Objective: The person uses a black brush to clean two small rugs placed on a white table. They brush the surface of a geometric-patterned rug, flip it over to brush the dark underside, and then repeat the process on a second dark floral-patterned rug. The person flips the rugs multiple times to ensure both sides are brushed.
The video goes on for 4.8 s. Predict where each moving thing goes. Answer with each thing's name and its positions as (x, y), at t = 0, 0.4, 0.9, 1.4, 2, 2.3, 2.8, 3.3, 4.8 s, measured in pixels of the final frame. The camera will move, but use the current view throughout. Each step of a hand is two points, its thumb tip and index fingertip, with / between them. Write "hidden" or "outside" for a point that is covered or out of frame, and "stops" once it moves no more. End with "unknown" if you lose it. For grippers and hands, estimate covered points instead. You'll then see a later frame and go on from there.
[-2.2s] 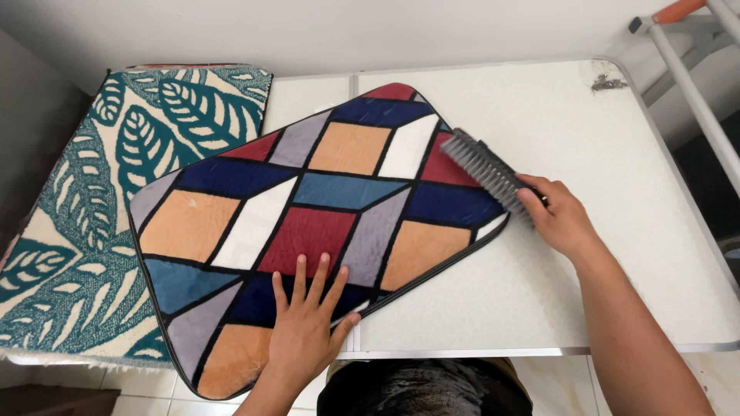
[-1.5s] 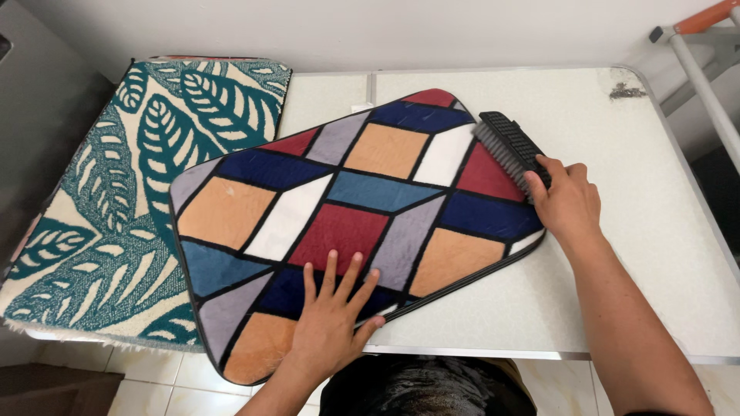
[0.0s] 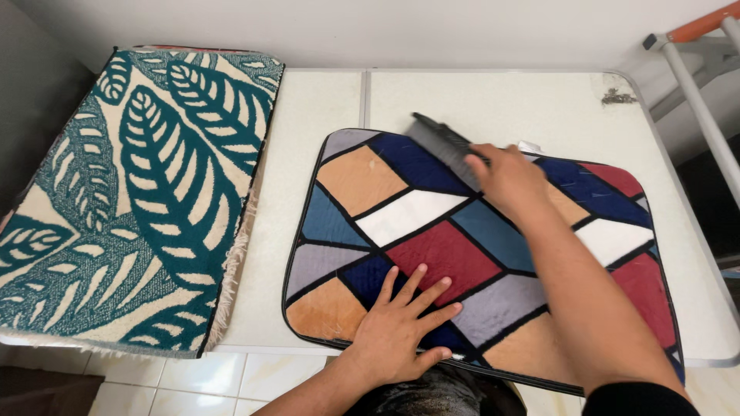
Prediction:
geometric-patterned rug with dark underside: (480, 252) (459, 240) (432, 212) (434, 203) (491, 141) (413, 205) (403, 223) stops
black hand brush: (449, 144) (642, 171) (642, 177) (632, 180) (643, 211) (633, 177) (652, 181) (432, 249) (421, 127)
left hand: (448, 358)/(456, 307) (447, 341)/(448, 290) (408, 340)/(411, 269) (386, 295)/(394, 274) (340, 37)/(325, 35) (323, 89)/(315, 86) (319, 146)/(301, 118) (302, 168)/(292, 153) (298, 172)/(294, 158)
right hand: (468, 160)/(475, 149) (657, 201)/(673, 191) (654, 214)/(666, 200) (657, 214)/(665, 199) (658, 213)/(663, 200) (654, 213)/(658, 200) (670, 214)/(673, 200) (468, 304)/(468, 266) (447, 148)/(449, 125)

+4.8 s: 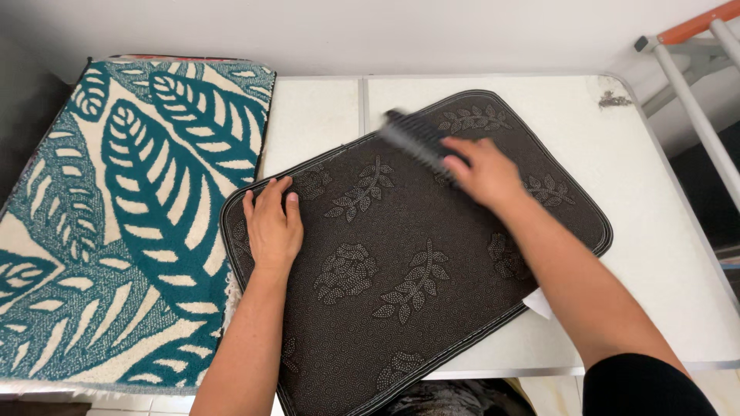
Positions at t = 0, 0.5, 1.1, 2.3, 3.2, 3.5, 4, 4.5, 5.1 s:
black hand brush: (419, 142) (528, 121) (540, 172) (550, 193) (404, 259) (477, 157) (469, 115) (533, 153) (626, 170)
left hand: (293, 194)/(287, 179) (304, 198)/(288, 180) (303, 198)/(288, 177) (307, 198)/(294, 179) (301, 196)/(291, 179) (296, 194)/(291, 178) (281, 184)/(276, 174) (294, 188)/(281, 175) (309, 191)/(289, 165)
right hand: (446, 163)/(446, 139) (536, 126)/(547, 119) (559, 194)/(570, 175) (569, 227)/(578, 198) (446, 281)/(435, 249) (495, 174)/(502, 151) (483, 123)/(496, 116) (554, 166)/(562, 155) (647, 196)/(653, 182)

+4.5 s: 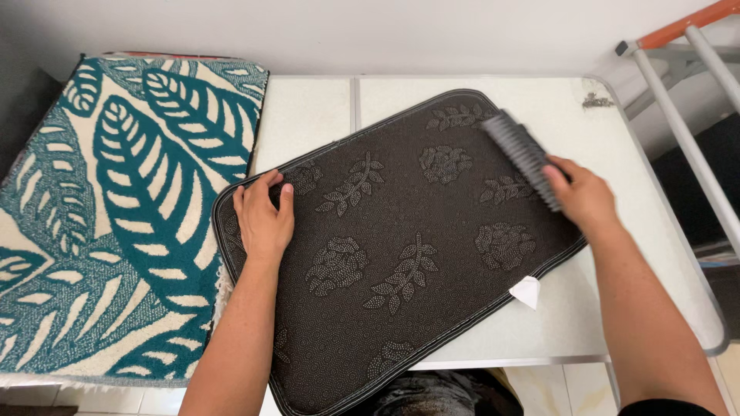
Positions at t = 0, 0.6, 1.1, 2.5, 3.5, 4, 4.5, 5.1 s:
geometric-patterned rug with dark underside: (393, 240) (394, 235) (386, 239) (318, 200) (418, 231) (421, 261) stops
black hand brush: (523, 157) (611, 176) (613, 169) (607, 178) (600, 176) (392, 240) (547, 154) (531, 152)
left hand: (287, 186)/(275, 173) (302, 189)/(282, 163) (290, 155)/(283, 155) (203, 303)/(215, 276) (320, 260)/(295, 223) (322, 295)/(293, 268) (319, 296)/(290, 263) (318, 294)/(289, 262)
right hand: (543, 171)/(550, 160) (630, 202)/(636, 188) (624, 200)/(637, 188) (621, 206)/(633, 194) (613, 201)/(631, 187) (438, 274)/(429, 241) (554, 171)/(570, 151) (542, 165)/(553, 154)

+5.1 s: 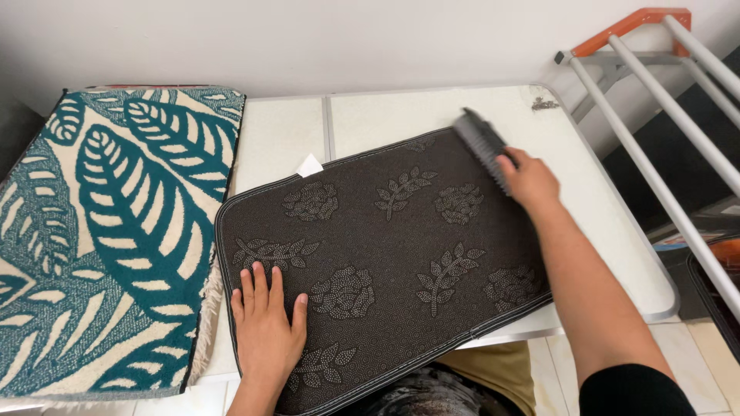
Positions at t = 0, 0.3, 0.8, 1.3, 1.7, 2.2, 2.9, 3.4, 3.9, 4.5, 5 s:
geometric-patterned rug with dark underside: (393, 260) (393, 258) (390, 260) (387, 252) (382, 246) (385, 248) (395, 257) (397, 255) (393, 252) (397, 243) (385, 108)
black hand brush: (486, 148) (413, 233) (551, 174) (574, 164) (541, 171) (502, 143) (492, 117) (554, 143) (679, 194) stops
left hand: (301, 296)/(271, 269) (301, 295)/(272, 269) (299, 292)/(270, 265) (298, 292)/(269, 265) (295, 292)/(264, 265) (299, 294)/(268, 266) (306, 295)/(275, 267) (307, 297)/(275, 268) (209, 347)/(228, 303) (223, 322)/(224, 283) (153, 169)/(152, 185)
right hand: (496, 157)/(506, 148) (453, 262)/(439, 238) (520, 212)/(520, 190) (568, 219)/(577, 193) (538, 247)/(530, 219) (510, 197)/(506, 175) (511, 157)/(522, 146) (571, 188)/(591, 174) (574, 229)/(571, 209) (584, 194)/(566, 189) (602, 113)/(613, 95)

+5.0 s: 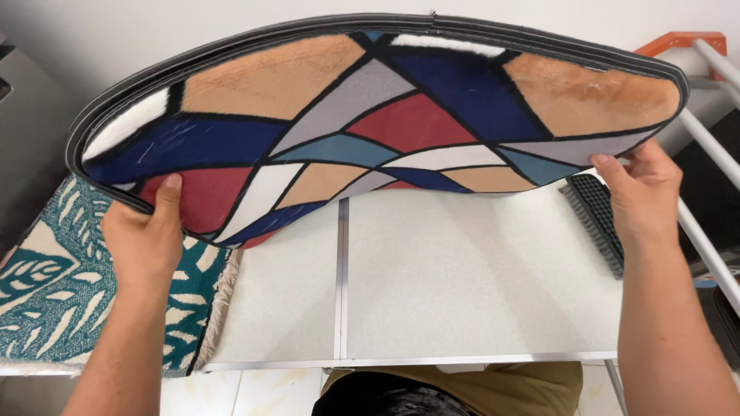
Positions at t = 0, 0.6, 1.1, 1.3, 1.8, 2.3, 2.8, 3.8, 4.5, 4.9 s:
geometric-patterned rug with dark underside: (387, 139) (381, 121) (412, 150) (405, 163) (359, 243) (377, 177) (394, 218) (395, 197) (401, 197) (404, 201)
left hand: (177, 182)/(175, 195) (194, 160)/(173, 141) (254, 180)/(197, 155) (289, 212)/(247, 206) (270, 254)/(261, 226) (249, 186)/(207, 151) (282, 199)/(275, 177) (268, 189)/(260, 163) (286, 194)/(270, 169) (326, 219)/(325, 211)
right hand: (596, 154)/(608, 138) (581, 149)/(591, 122) (611, 149)/(621, 120) (592, 189)/(592, 167) (490, 230)/(481, 222) (533, 151)/(549, 115) (508, 183)/(507, 158) (526, 171)/(520, 147) (534, 181)/(531, 158) (466, 226)/(448, 224)

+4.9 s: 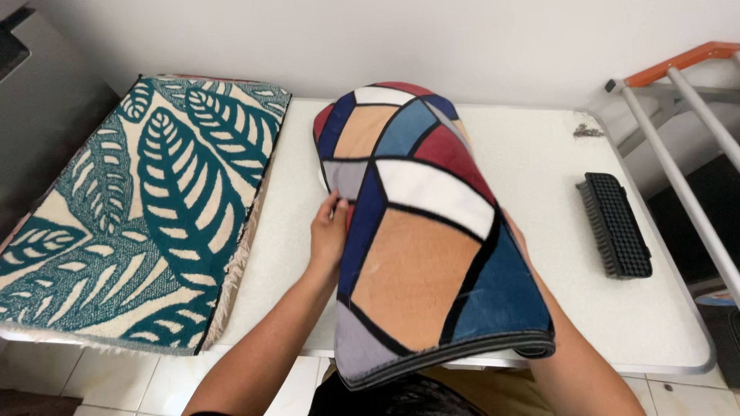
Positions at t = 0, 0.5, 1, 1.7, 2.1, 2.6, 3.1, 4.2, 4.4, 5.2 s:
geometric-patterned rug with dark underside: (422, 191) (423, 190) (420, 189) (420, 186) (417, 185) (393, 195) (433, 160) (409, 165) (401, 189) (442, 199)
left hand: (343, 204)/(342, 195) (327, 184)/(304, 154) (327, 184)/(324, 169) (330, 184)/(329, 170) (347, 174)/(330, 106) (307, 152)/(297, 131) (324, 64)/outside (331, 116)/(310, 72) (329, 162)/(317, 137) (330, 231)/(301, 214)
right hand: (484, 221)/(466, 218) (538, 186)/(537, 150) (514, 191)/(487, 188) (506, 201)/(485, 192) (480, 205)/(479, 187) (473, 362)/(486, 274) (577, 264)/(539, 244) (500, 282)/(493, 261) (476, 298)/(485, 270) (533, 248)/(539, 228)

